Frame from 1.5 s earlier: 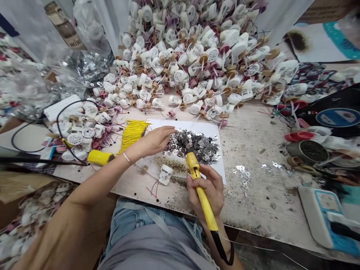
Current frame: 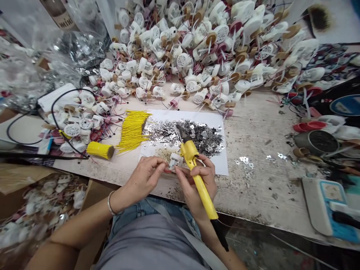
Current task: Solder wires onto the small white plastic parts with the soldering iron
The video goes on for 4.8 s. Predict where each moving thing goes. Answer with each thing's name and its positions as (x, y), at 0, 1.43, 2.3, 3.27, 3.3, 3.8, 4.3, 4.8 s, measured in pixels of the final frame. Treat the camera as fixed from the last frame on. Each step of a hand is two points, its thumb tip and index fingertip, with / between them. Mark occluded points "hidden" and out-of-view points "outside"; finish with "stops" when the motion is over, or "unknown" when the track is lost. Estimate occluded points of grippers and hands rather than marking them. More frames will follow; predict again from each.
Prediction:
yellow soldering iron: (201, 184) (222, 228) hidden (211, 202) (213, 203) (206, 202) (200, 190) (201, 189)
small white plastic part with wires: (175, 161) (177, 161) (176, 163) (170, 169) (170, 170) (167, 171) (168, 171) (180, 178)
left hand: (166, 166)/(169, 169) (171, 167)/(169, 174) (172, 171)/(168, 165) (161, 156)/(163, 159) (161, 156)/(162, 158) (161, 153)/(161, 158) (161, 153)/(161, 158) (145, 141)/(146, 141)
right hand: (177, 168)/(186, 173) (218, 226)/(211, 209) unknown

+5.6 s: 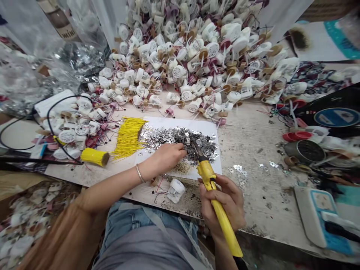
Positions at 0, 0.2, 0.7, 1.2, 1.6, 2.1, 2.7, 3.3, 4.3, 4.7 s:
yellow soldering iron: (217, 202) (218, 205) (219, 223) (215, 223) (212, 221) (216, 215) (200, 193) (188, 199) (174, 199) (203, 239)
small white plastic part with wires: (175, 191) (175, 191) (175, 191) (175, 191) (175, 191) (175, 191) (174, 190) (172, 191) (162, 184) (167, 177)
left hand: (180, 155)/(179, 159) (175, 155)/(173, 162) (163, 163)/(164, 167) (165, 163)/(165, 166) (165, 162)/(165, 166) (164, 162)/(164, 168) (178, 167)/(179, 167) (142, 195)/(147, 194) (159, 181)/(163, 181) (160, 185)/(162, 188)
right hand: (201, 185)/(203, 194) (202, 187)/(204, 197) (206, 214)/(205, 201) (203, 213)/(201, 202) (201, 212)/(197, 199) (204, 207)/(211, 196) (182, 180)/(187, 188) (182, 192)/(179, 195) (167, 187)/(165, 195) (191, 218)/(198, 213)

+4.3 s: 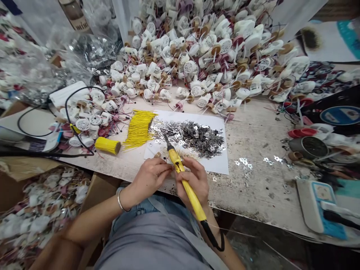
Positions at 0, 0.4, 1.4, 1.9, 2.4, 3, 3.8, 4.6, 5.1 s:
yellow soldering iron: (186, 184) (215, 215) (214, 204) (218, 231) (220, 231) (189, 182) (201, 180) (209, 189) (205, 174)
small white plastic part with wires: (174, 171) (177, 166) (176, 166) (175, 163) (175, 163) (175, 166) hidden hidden hidden
small white plastic part with wires: (165, 94) (165, 94) (165, 94) (165, 94) (165, 94) (165, 94) (165, 94) (169, 102) (183, 171)
right hand: (178, 174)/(177, 180) (202, 200)/(212, 193) (197, 190)/(203, 189) (207, 221)/(205, 209) (209, 219)/(206, 207) (180, 172)/(178, 173) (186, 168)/(190, 175) (195, 174)/(199, 182) (186, 170)/(196, 172)

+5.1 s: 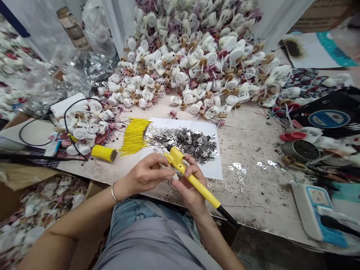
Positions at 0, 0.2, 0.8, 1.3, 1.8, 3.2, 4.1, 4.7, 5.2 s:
yellow soldering iron: (194, 180) (196, 184) (200, 181) (187, 174) (196, 191) (224, 233) (225, 233) (230, 231) (191, 179)
small white plastic part with wires: (174, 177) (174, 173) (173, 173) (174, 163) (176, 168) stops
left hand: (168, 175)/(174, 174) (166, 172)/(171, 168) (172, 188)/(174, 162) (153, 173)/(156, 167) (161, 171)/(162, 171) (172, 171)/(172, 175) (172, 171)/(171, 175) (173, 170)/(171, 174) (170, 173)/(173, 173)
right hand: (176, 176)/(186, 177) (174, 174)/(185, 180) (180, 176)/(190, 178) (174, 169)/(179, 170) (178, 178)/(185, 184) (214, 223)/(211, 209) (214, 223)/(211, 208) (217, 219)/(218, 205) (185, 171)/(184, 173)

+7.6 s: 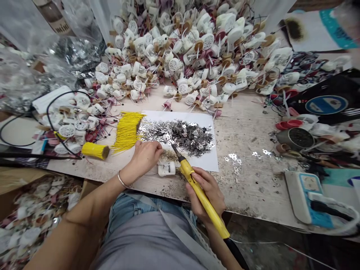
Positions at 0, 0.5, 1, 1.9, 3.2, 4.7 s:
yellow soldering iron: (203, 198) (203, 200) (210, 205) (204, 200) (192, 189) (226, 200)
small white plastic part with wires: (166, 169) (164, 167) (163, 170) (163, 172) (169, 177) (170, 178)
left hand: (161, 149)/(160, 153) (158, 155)/(156, 158) (157, 155)/(156, 157) (157, 154)/(156, 158) (160, 158)/(160, 160) (183, 153)/(182, 156)
right hand: (188, 184)/(192, 173) (189, 186)/(190, 175) (193, 192)/(193, 182) (190, 191)/(187, 179) (176, 175)/(179, 179) (207, 180)/(211, 185)

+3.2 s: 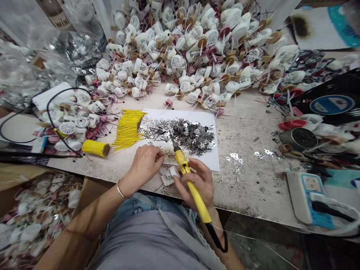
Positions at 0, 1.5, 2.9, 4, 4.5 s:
yellow soldering iron: (193, 188) (227, 200) (215, 215) (194, 183) (183, 178)
small white plastic part with wires: (169, 175) (170, 177) (170, 177) (173, 168) (167, 162)
left hand: (161, 156)/(161, 158) (184, 152)/(183, 155) (168, 153)/(168, 156) (156, 178)/(164, 175) (163, 168)/(166, 168)
right hand: (177, 174)/(180, 178) (209, 179)/(213, 184) (201, 198)/(204, 188) (178, 166)/(182, 170) (169, 166)/(173, 172)

